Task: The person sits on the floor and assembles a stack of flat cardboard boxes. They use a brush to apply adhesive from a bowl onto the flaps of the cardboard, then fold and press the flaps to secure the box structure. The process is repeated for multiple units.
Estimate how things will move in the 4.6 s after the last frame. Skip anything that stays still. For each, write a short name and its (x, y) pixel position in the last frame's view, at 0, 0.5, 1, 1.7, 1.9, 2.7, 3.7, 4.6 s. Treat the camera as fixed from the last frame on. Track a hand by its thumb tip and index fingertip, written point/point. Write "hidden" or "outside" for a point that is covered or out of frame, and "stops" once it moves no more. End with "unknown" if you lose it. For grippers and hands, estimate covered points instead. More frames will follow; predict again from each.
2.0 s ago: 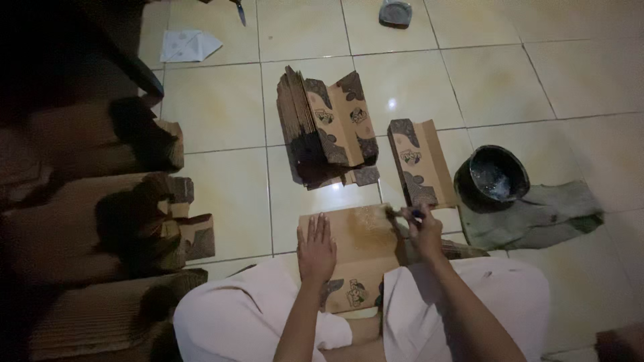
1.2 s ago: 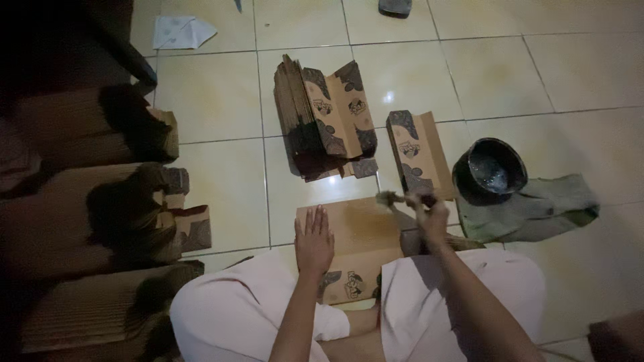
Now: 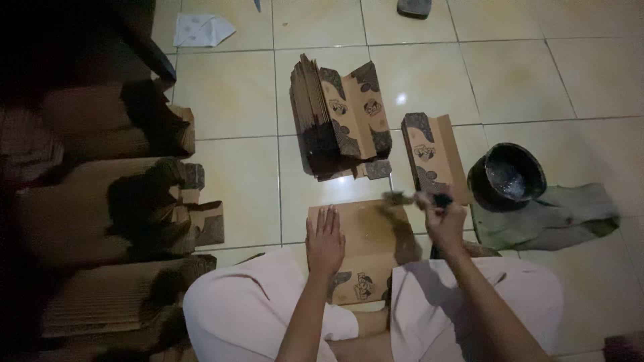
glue brush with dark-tipped handle: (416, 199) (387, 228) (424, 224) (434, 229) (440, 223) (402, 209) (390, 220) (465, 174)
left hand: (340, 234)/(334, 211) (343, 232)/(335, 209) (341, 232)/(334, 210) (342, 230)/(335, 206) (341, 232)/(335, 209) (341, 232)/(335, 209) (339, 235)/(331, 207) (320, 231)/(315, 208)
right hand: (425, 201)/(425, 200) (400, 233)/(403, 229) (426, 222)/(427, 218) (444, 229)/(444, 223) (448, 221)/(449, 218) (410, 211)/(409, 204) (358, 256)/(354, 250) (478, 186)/(477, 178)

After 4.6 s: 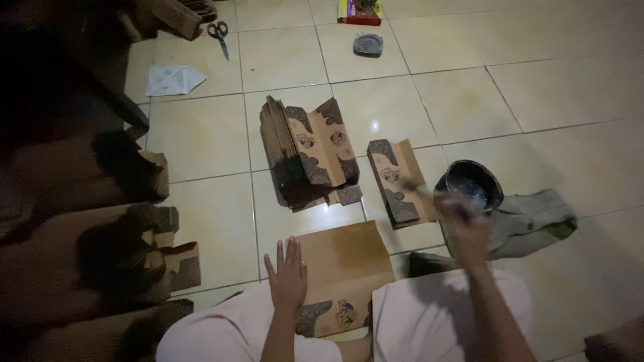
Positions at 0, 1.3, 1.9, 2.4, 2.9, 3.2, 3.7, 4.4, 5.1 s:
glue brush with dark-tipped handle: (431, 196) (505, 202) (494, 201) (498, 206) (515, 200) (413, 227) (359, 254) (345, 268) (369, 262)
right hand: (444, 207)/(442, 199) (518, 197)/(517, 199) (502, 198)/(502, 199) (506, 198)/(511, 202) (545, 217)/(542, 217) (426, 230)/(426, 230) (364, 255)/(367, 247) (356, 270)/(354, 261) (382, 265)/(374, 255)

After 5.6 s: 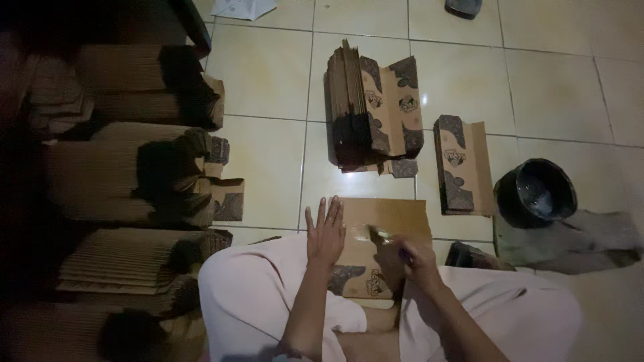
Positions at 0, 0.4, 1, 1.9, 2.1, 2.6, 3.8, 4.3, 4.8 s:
glue brush with dark-tipped handle: (389, 243) (389, 236) (391, 219) (393, 236) (396, 218) (378, 236) (367, 209) (368, 210) (387, 207)
right hand: (404, 250)/(397, 243) (401, 239)/(400, 231) (398, 222)/(400, 215) (403, 236)/(402, 228) (406, 227)/(402, 216) (389, 243)/(382, 239) (372, 206)/(372, 211) (371, 210)/(374, 206) (397, 213)/(398, 208)

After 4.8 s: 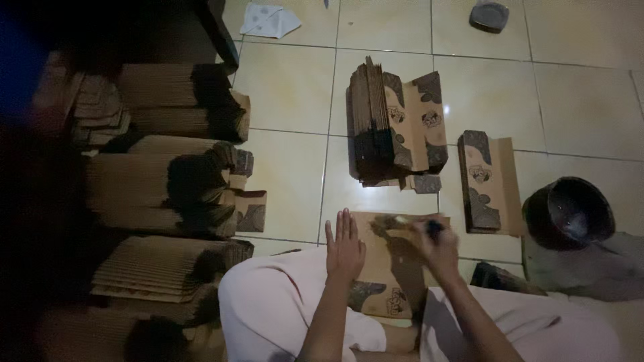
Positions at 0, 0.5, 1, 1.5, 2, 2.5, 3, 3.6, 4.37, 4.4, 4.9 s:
glue brush with dark-tipped handle: (409, 224) (386, 214) (416, 246) (413, 214) (403, 219) (424, 218) (395, 249) (514, 227) (632, 244) outside (595, 234)
left hand: (360, 242)/(350, 215) (360, 243)/(350, 216) (361, 242)/(350, 216) (360, 242)/(349, 216) (359, 243)/(350, 217) (360, 244)/(349, 217) (371, 254)/(349, 215) (360, 268)/(322, 220) stops
right hand: (418, 230)/(420, 225) (397, 219)/(391, 204) (428, 252)/(426, 242) (425, 217)/(423, 210) (411, 224)/(411, 215) (424, 219)/(430, 215) (403, 255)/(404, 246) (535, 231)/(532, 236) outside outside (604, 231)/(606, 234)

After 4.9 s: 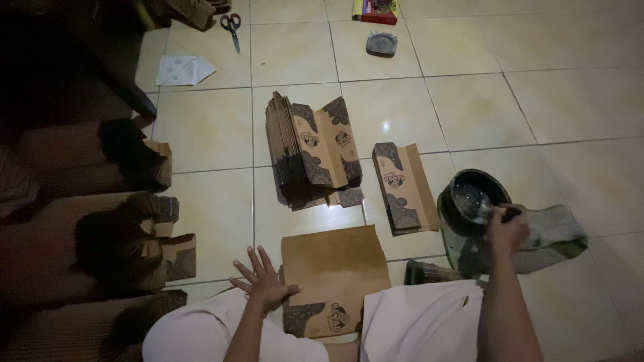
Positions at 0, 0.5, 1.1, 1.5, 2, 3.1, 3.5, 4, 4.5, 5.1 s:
glue brush with dark-tipped handle: (497, 212) (538, 221) (533, 222) (530, 222) (334, 262) (334, 263) (301, 257) (324, 263) (331, 263) (325, 243)
right hand: (503, 209)/(505, 211) (549, 216)/(544, 222) (558, 227)/(553, 229) (562, 230)/(537, 230) (344, 260)/(348, 255) (343, 268)/(342, 262) (310, 269)/(305, 255) (340, 280)/(337, 256) (344, 262)/(341, 258) (336, 245)/(337, 243)

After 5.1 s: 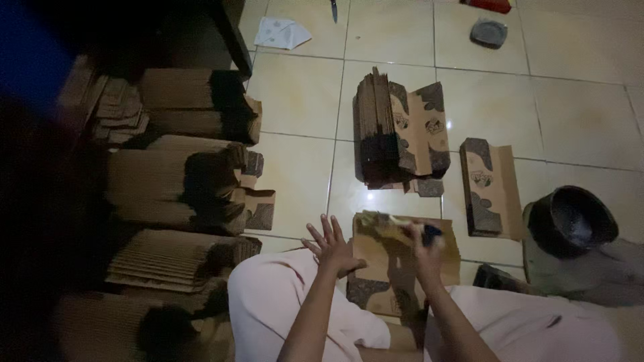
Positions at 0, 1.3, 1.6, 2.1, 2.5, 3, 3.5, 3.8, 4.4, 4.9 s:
glue brush with dark-tipped handle: (401, 226) (377, 228) (379, 217) (408, 250) (382, 217) (386, 251) (400, 248) (379, 245) (478, 249) (460, 252)
right hand: (413, 229)/(414, 228) (380, 232)/(381, 227) (381, 214)/(386, 210) (414, 249)/(417, 245) (385, 216)/(386, 215) (402, 261)/(400, 250) (409, 250)/(410, 244) (386, 250)/(385, 242) (482, 249)/(487, 245) (467, 252)/(469, 244)

